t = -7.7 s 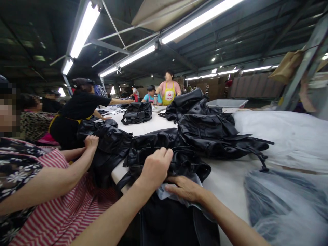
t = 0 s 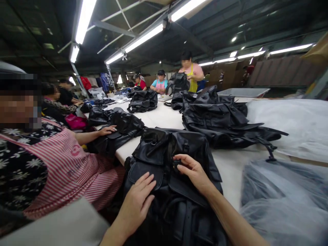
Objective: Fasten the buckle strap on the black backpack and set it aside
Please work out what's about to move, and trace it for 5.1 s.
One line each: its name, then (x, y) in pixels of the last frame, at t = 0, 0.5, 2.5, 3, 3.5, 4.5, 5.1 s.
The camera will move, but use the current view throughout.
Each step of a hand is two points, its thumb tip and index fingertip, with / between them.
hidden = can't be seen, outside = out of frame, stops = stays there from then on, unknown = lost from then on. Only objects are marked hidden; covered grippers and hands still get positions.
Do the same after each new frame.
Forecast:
small black buckle: (176, 164) (179, 169) (151, 215) (152, 222) (144, 230) (143, 243) (141, 245)
left hand: (151, 194)/(159, 182) (131, 222)/(137, 224) (138, 237)/outside (141, 222)/(145, 241) (139, 223)/(147, 228) (124, 234)/(124, 229) outside/(109, 241)
right hand: (179, 166)/(176, 158) (180, 171)/(175, 161) (164, 229)/(144, 214) (163, 235)/(142, 216) (150, 242)/(134, 229) outside/(137, 238) outside/(138, 231)

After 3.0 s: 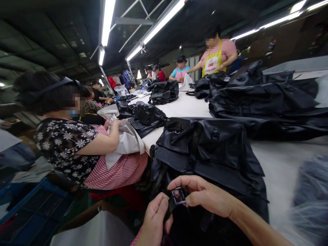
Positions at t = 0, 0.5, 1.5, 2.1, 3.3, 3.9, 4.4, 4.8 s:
small black buckle: (178, 196) (172, 200) (171, 211) (169, 211) hidden (179, 207) (177, 190) (171, 183)
left hand: (168, 196)/(172, 211) (167, 196)/(173, 202) (155, 200)/(154, 198) (144, 207)/(144, 203) (158, 194)/(159, 190) (171, 211)/(173, 221) (174, 207)/(179, 210) (169, 199)/(162, 189)
right hand: (190, 207)/(170, 190) (178, 210)/(163, 198) (171, 213)/(166, 206) (171, 215)/(166, 201) (169, 202)/(166, 210) (184, 216)/(171, 194) (180, 192)/(175, 186) (178, 197)/(172, 193)

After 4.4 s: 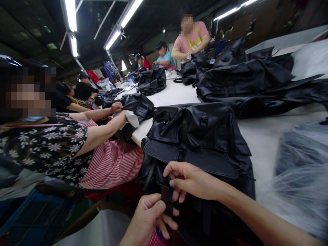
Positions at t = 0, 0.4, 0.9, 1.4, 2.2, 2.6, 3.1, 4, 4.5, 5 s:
small black buckle: (168, 182) (161, 176) (164, 181) (164, 181) (167, 191) (167, 191) (171, 189) (173, 186) (176, 184) (180, 180)
left hand: (166, 200)/(173, 201) (160, 194)/(154, 184) (162, 199)/(166, 208) (164, 195)/(158, 205) (165, 192)/(172, 208) (165, 187)/(172, 200) (163, 194)/(171, 195) (169, 194)/(170, 202) (172, 190)/(174, 200) (173, 199)/(176, 177)
right hand: (172, 184)/(165, 178) (169, 190)/(163, 187) (172, 193)/(170, 190) (165, 187)/(172, 185) (170, 196)/(173, 193) (170, 199)/(170, 196) (177, 189)/(177, 181) (179, 192)/(177, 186) (183, 192)/(179, 191) (187, 191)/(183, 192)

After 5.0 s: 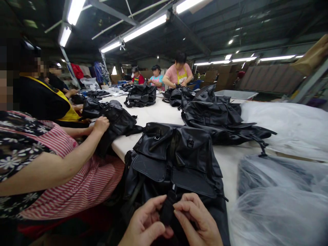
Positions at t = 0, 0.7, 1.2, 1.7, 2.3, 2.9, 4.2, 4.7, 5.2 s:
black leather backpack: (175, 176) (175, 176) (175, 176) (175, 176) (170, 174) (171, 174) (168, 149) (186, 140) (148, 90)
small black buckle: (170, 200) (170, 211) (169, 214) (169, 217) (154, 185) (165, 180) hidden hidden hidden
left hand: (164, 223)/(165, 197) (164, 231)/(170, 215) unknown

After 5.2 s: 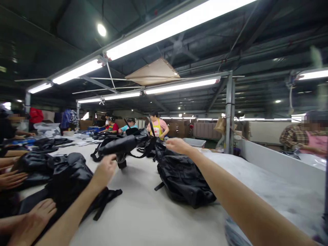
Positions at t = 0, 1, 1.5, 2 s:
black leather backpack: (126, 145) (129, 157) stops
black leather backpack: (184, 179) (176, 197) (160, 218) (163, 195)
left hand: (114, 160)/(114, 155) (129, 208)/(133, 208) (133, 191)/(134, 195) (137, 185)/(141, 187)
right hand: (167, 145)/(166, 146) (158, 230)/(159, 222) unknown

